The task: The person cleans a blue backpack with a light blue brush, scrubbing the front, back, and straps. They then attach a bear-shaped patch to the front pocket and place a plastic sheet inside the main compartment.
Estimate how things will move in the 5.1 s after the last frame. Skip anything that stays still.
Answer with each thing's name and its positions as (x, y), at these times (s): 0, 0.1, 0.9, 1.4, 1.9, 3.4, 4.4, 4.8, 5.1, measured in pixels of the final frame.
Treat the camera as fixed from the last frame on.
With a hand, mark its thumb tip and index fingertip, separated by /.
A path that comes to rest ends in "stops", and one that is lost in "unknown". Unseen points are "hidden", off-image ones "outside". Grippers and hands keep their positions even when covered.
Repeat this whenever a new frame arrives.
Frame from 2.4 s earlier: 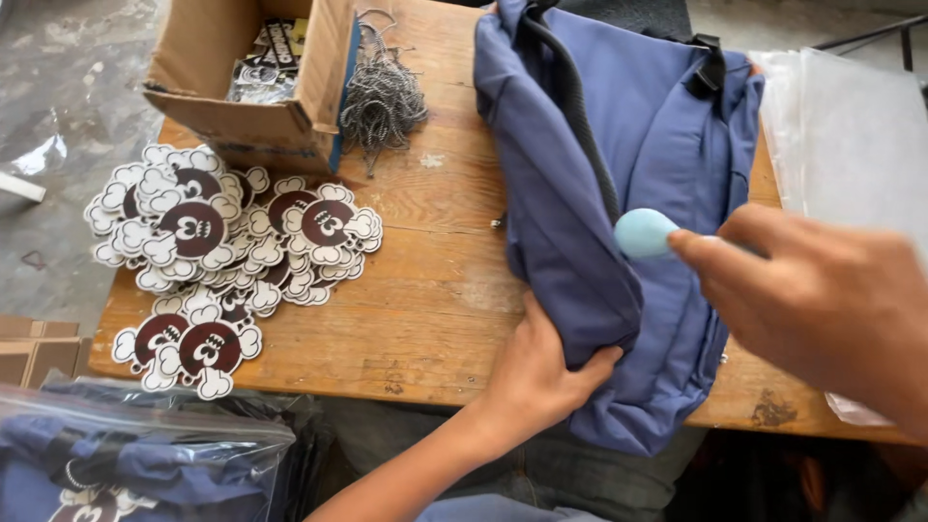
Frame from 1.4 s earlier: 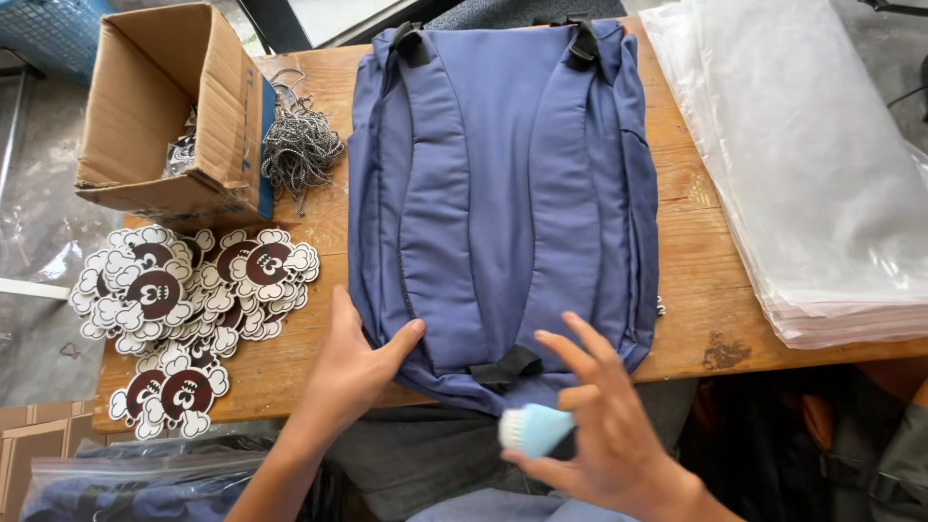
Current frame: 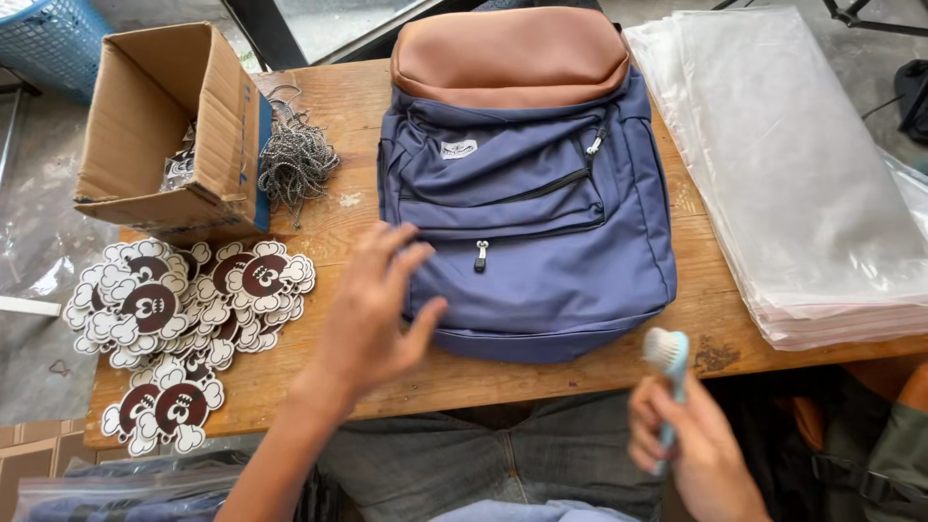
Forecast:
light blue brush: (673, 389) (722, 373) (814, 172) (778, 186) (777, 196) stops
maroon and white bear-shaped patch: (265, 276) (265, 276) (265, 276) (265, 276) (265, 276) (265, 276) (265, 276) (262, 273) (245, 284)
left hand: (477, 351)/(472, 295) (500, 389)/(514, 333) (520, 352)/(540, 329) (518, 336)/(525, 303) (387, 334)/(390, 315) (303, 323)/(303, 309) (194, 270)/(135, 210) (123, 339)/(115, 312) (121, 318)/(118, 288)
right hand: (699, 370)/(691, 384) (749, 357)/(765, 354) (771, 209)/(813, 206) (788, 199)/(814, 182) (539, 336)/(554, 325) unknown

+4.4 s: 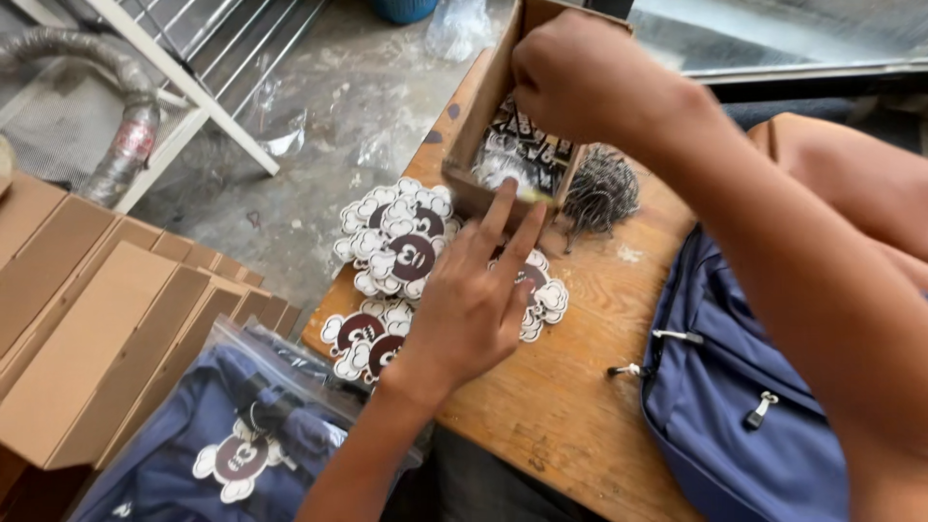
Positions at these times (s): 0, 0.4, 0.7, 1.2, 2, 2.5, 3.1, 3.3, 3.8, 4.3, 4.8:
silver ball chain: hidden hidden hidden hidden (913, 393) (917, 401) (911, 397) (910, 397) (905, 394) (891, 375) (889, 396)
maroon and white bear-shaped patch: (532, 287) (523, 284) (519, 294) (804, 337) (918, 384) (910, 398) (911, 403) (907, 401) (910, 407) (910, 399) (889, 407)
left hand: (517, 274)/(527, 203) (443, 311)/(454, 284) (481, 309)/(505, 285) (826, 342)/(842, 341) (881, 393)/outside (878, 405)/outside (877, 406)/outside (877, 406)/outside (879, 409)/outside (875, 391)/(921, 390) (878, 398)/(917, 397)
right hand: (538, 90)/(574, 117) (513, 333)/(536, 263) (532, 299)/(532, 286) outside/(911, 322) (913, 406)/(909, 421) (915, 409)/(910, 425) (917, 411)/(923, 433) (917, 411)/(926, 433) (909, 411)/(912, 429) (906, 417)/(916, 377) (918, 402)/(887, 391)

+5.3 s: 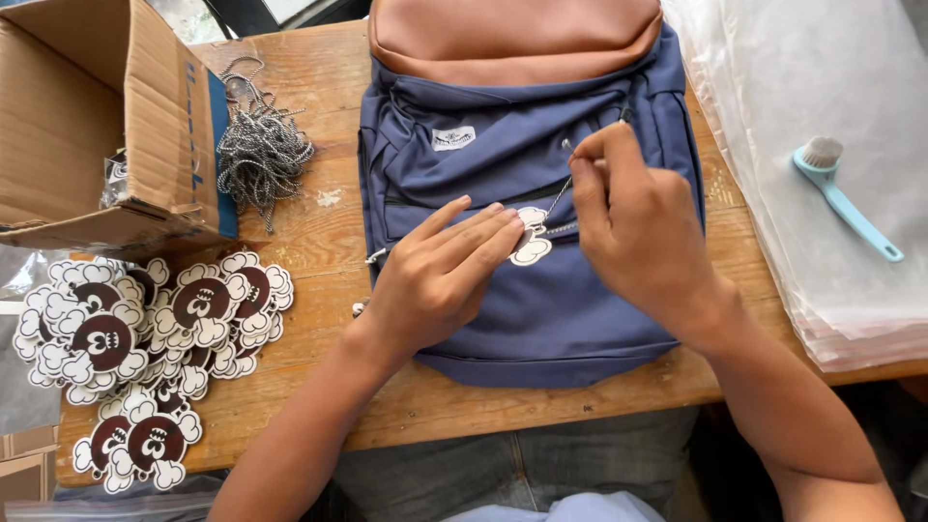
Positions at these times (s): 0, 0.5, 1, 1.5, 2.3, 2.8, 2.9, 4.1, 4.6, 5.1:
blue backpack with brown leather base: (528, 177) (528, 177) (541, 161) stops
silver ball chain: (558, 196) (650, 289) (634, 269) (617, 248) (648, 289) (669, 317) (697, 350) hidden hidden hidden
maroon and white bear-shaped patch: (522, 238) (603, 298) (603, 267) (604, 261) (606, 272) (634, 286) (645, 301) (559, 389) (557, 384) (572, 396)
left hand: (494, 244)/(521, 226) (501, 349)/(521, 341) (549, 356)/(568, 328) (563, 357)/(566, 357) (560, 364)/(577, 364) (564, 362)/(571, 330) (566, 359)/(573, 329) (549, 351)/(564, 347) (566, 351)/(569, 363) (566, 362)/(569, 361)
right hand: (585, 158)/(582, 165) (660, 289)/(661, 290) (621, 261)/(620, 258) (628, 253)/(626, 252) (612, 286)/(611, 289) (703, 354)/(690, 350) (709, 384)/(696, 376) (583, 359)/(595, 379) (586, 357)/(587, 350) (594, 364)/(606, 385)

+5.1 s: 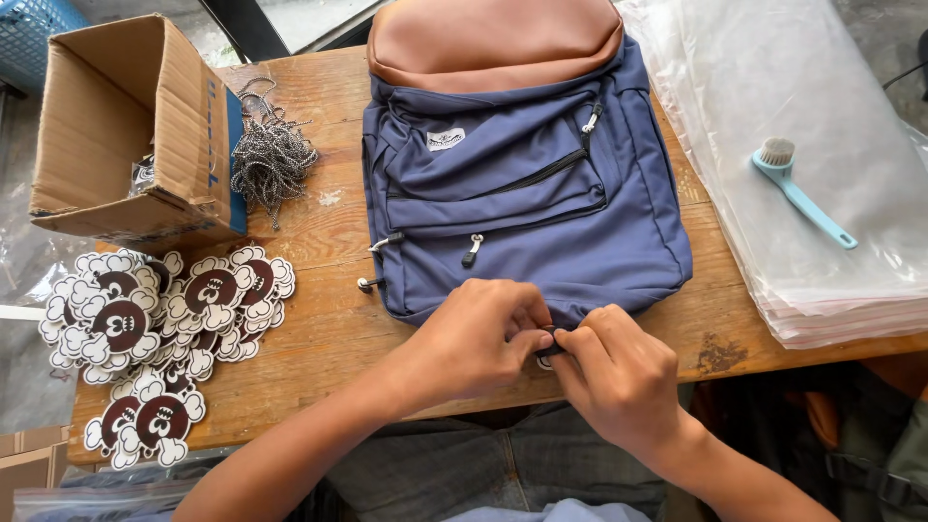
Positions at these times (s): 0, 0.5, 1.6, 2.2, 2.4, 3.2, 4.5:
silver ball chain: hidden (541, 327) (570, 324) (564, 317) (563, 317) (557, 321) (550, 322)
left hand: (542, 332)/(545, 331) (521, 298)/(541, 305) (549, 303)/(569, 277) (550, 284)/(532, 265) (552, 282)/(530, 264) (545, 285)/(541, 265) (531, 298)/(524, 310)
right hand: (565, 329)/(577, 349) (575, 368)/(577, 372) (574, 300)/(567, 291) (562, 288)/(560, 284) (556, 286)/(561, 281) (568, 281)/(562, 282) (554, 292)/(569, 294)

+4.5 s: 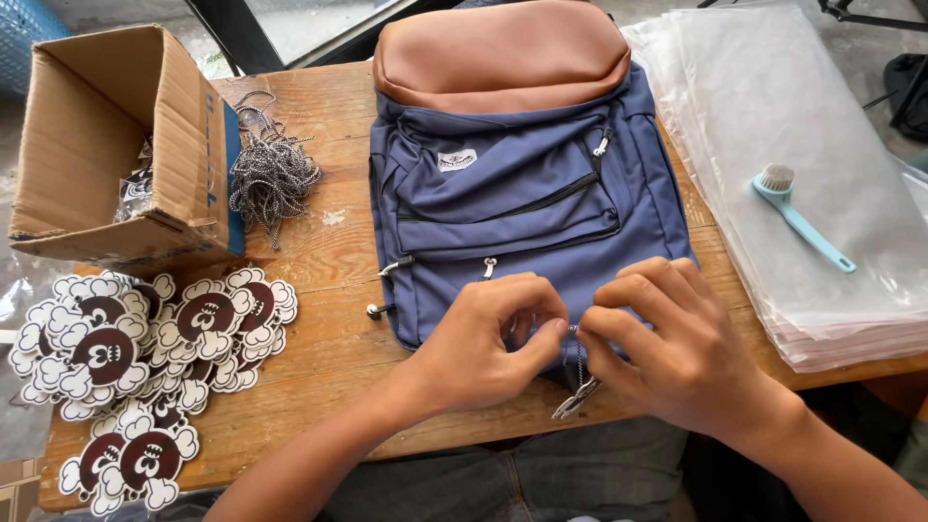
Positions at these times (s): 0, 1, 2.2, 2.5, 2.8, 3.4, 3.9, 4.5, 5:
left hand: (555, 330)/(548, 342) (578, 321)/(577, 336) (553, 318)/(550, 329) (560, 323)/(556, 331) (561, 331)/(558, 344) (563, 321)/(552, 346) (571, 327)/(565, 331) (561, 335)/(561, 343) (552, 329)/(554, 338)
right hand: (582, 325)/(599, 328) (582, 335)/(584, 348) (571, 324)/(570, 318) (573, 318)/(582, 330) (575, 325)/(576, 330) (561, 334)/(574, 342) (590, 331)/(590, 337) (581, 326)/(588, 332) (581, 326)/(584, 327)

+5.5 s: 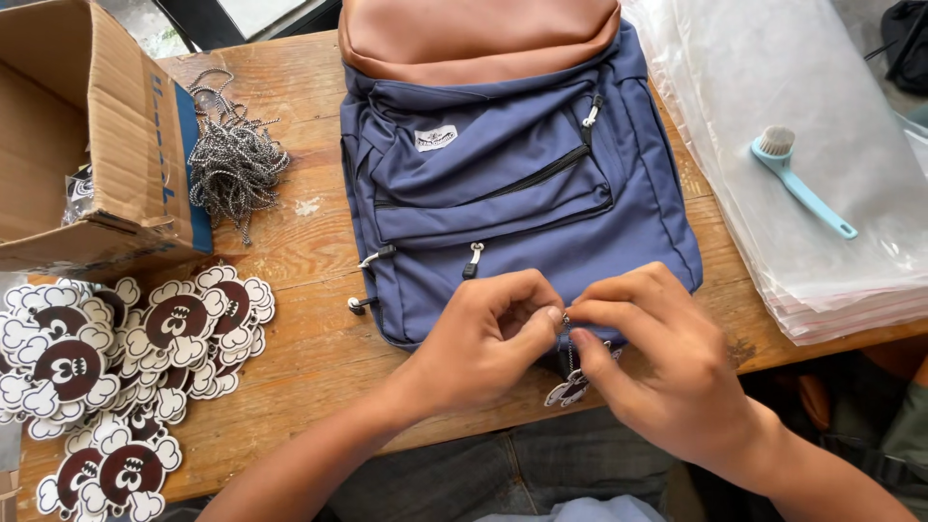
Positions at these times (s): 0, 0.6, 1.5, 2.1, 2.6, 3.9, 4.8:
silver ball chain: (568, 345) (574, 340) (577, 318) (585, 323) (574, 337) (562, 352) (562, 336)
maroon and white bear-shaped patch: (571, 386) (578, 380) (575, 376) (586, 370) (582, 379) (550, 280) (540, 270)
left hand: (558, 318)/(555, 337) (557, 313)/(549, 327) (562, 318)/(552, 325) (556, 325)/(546, 338) (545, 314)/(534, 314) (507, 288)/(513, 270) (503, 348)/(542, 297)
right hand: (574, 322)/(576, 314) (587, 304)/(589, 314) (598, 306)/(594, 318) (613, 315)/(600, 330) (615, 367)/(626, 354) (530, 284)/(533, 258) (563, 379)/(554, 301)

